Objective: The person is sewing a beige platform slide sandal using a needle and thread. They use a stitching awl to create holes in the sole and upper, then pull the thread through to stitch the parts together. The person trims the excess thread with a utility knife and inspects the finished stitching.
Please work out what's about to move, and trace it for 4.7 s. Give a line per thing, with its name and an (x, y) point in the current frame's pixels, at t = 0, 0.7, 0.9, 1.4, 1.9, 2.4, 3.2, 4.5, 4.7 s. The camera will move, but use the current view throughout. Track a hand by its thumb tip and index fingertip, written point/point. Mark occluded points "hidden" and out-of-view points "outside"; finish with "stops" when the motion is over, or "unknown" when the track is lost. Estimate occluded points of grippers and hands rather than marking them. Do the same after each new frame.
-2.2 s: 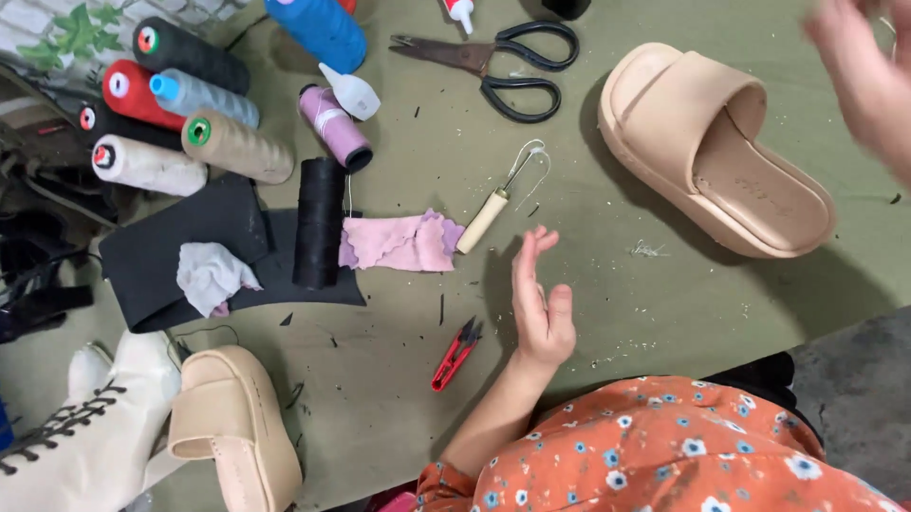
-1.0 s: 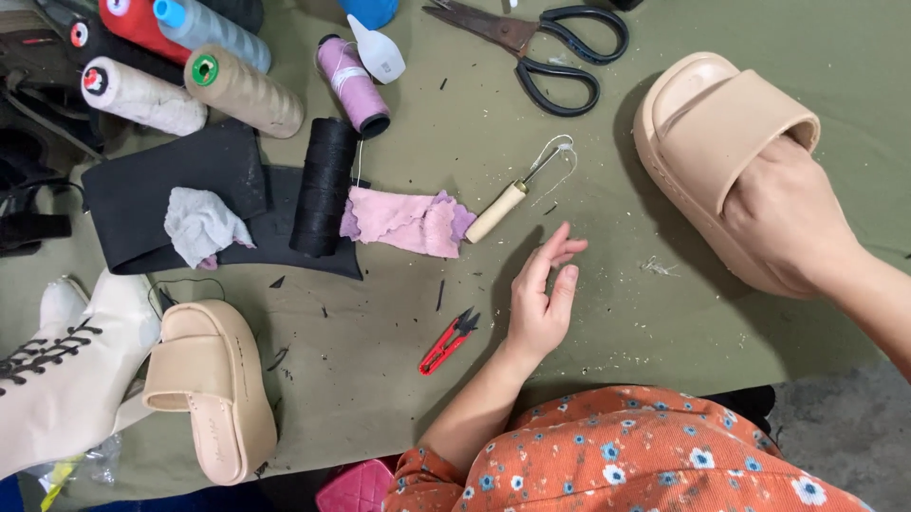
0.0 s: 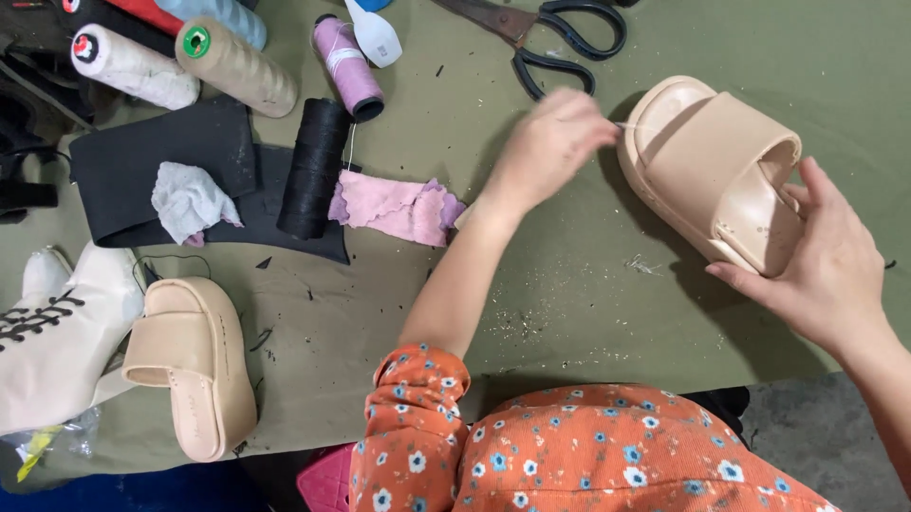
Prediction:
beige platform slide sandal: (715, 178) (711, 174) (686, 206) (673, 202) (680, 207) (670, 210) (673, 204) (613, 183) (630, 163)
short piece of white thread: (631, 127) (577, 278) (577, 278) hidden hidden hidden hidden hidden hidden
left hand: (606, 133)/(607, 131) (604, 210)/(581, 149) (601, 221)/(576, 162) (632, 204)/(614, 152) (650, 309)/(587, 235) (716, 331)/(661, 242) (675, 245)/(672, 231) (577, 244)/(573, 180) (612, 253)/(585, 181)
right hand: (717, 273)/(815, 162) (715, 273)/(840, 163) (723, 319)/(783, 212) (709, 335)/(739, 239) (852, 138)/(836, 100) (692, 64)/(650, 116) (745, 28)/(663, 89) (607, 227)/(635, 143) (597, 224)/(707, 109)

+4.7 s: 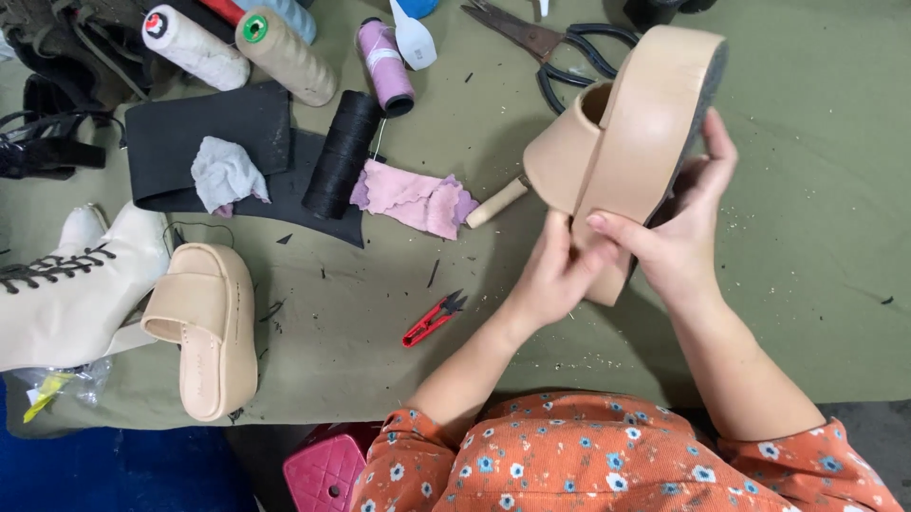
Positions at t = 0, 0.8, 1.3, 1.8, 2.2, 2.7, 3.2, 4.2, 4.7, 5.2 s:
beige platform slide sandal: (629, 164) (584, 197) (588, 206) (583, 215) (575, 215) (573, 216) (568, 218) (561, 219) (557, 211) (555, 211)
left hand: (606, 245)/(588, 180) (563, 237)/(609, 271) (578, 259)/(595, 310) (576, 255)/(587, 321) (579, 260)/(584, 319) (569, 258)/(587, 317) (568, 254)/(596, 305) (561, 256)/(596, 296) (555, 229)/(589, 303) (561, 258)/(572, 309)
right hand: (593, 216)/(702, 119) (659, 184)/(687, 64) (646, 205)/(671, 68) (637, 222)/(654, 100) (627, 225)/(642, 109) (624, 193)/(635, 108) (620, 191)/(628, 106) (618, 217)/(625, 108) (608, 197)/(616, 95) (602, 211)/(618, 101)

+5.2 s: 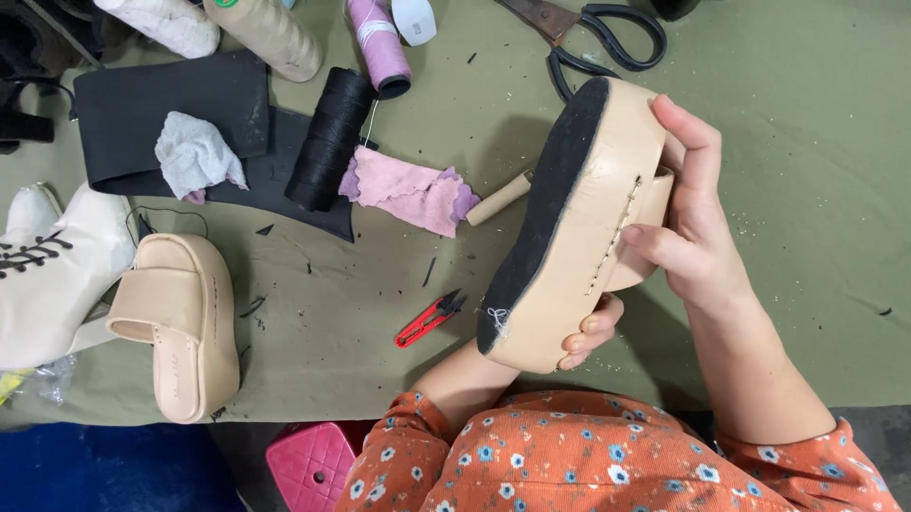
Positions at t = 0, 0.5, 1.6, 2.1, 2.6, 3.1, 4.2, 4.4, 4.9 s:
beige platform slide sandal: (575, 223) (581, 219) (694, 192) (737, 169) (731, 165) (718, 173) (718, 179) (708, 185) (715, 197)
wooden-handled stitching awl: (507, 193) (507, 193) (507, 193) (507, 193) (512, 173) (516, 182) (512, 192) (523, 219) (523, 219)
left hand: (575, 270)/(585, 326) (579, 267)/(598, 310) (656, 300)/(697, 311) (627, 303)/(648, 279) (521, 209)/(525, 165) (509, 205)/(507, 168) (579, 230)/(514, 164) (719, 243)/(643, 117) (758, 273)/(749, 160)
right hand: (633, 231)/(660, 108) (643, 211)/(670, 112) (763, 44)/(717, 61) (751, 15)/(737, 20) (751, 8)/(715, 37) (755, 21)/(778, 38) (721, 36)/(703, 53) (695, 48)/(682, 58) (695, 53)/(679, 65)

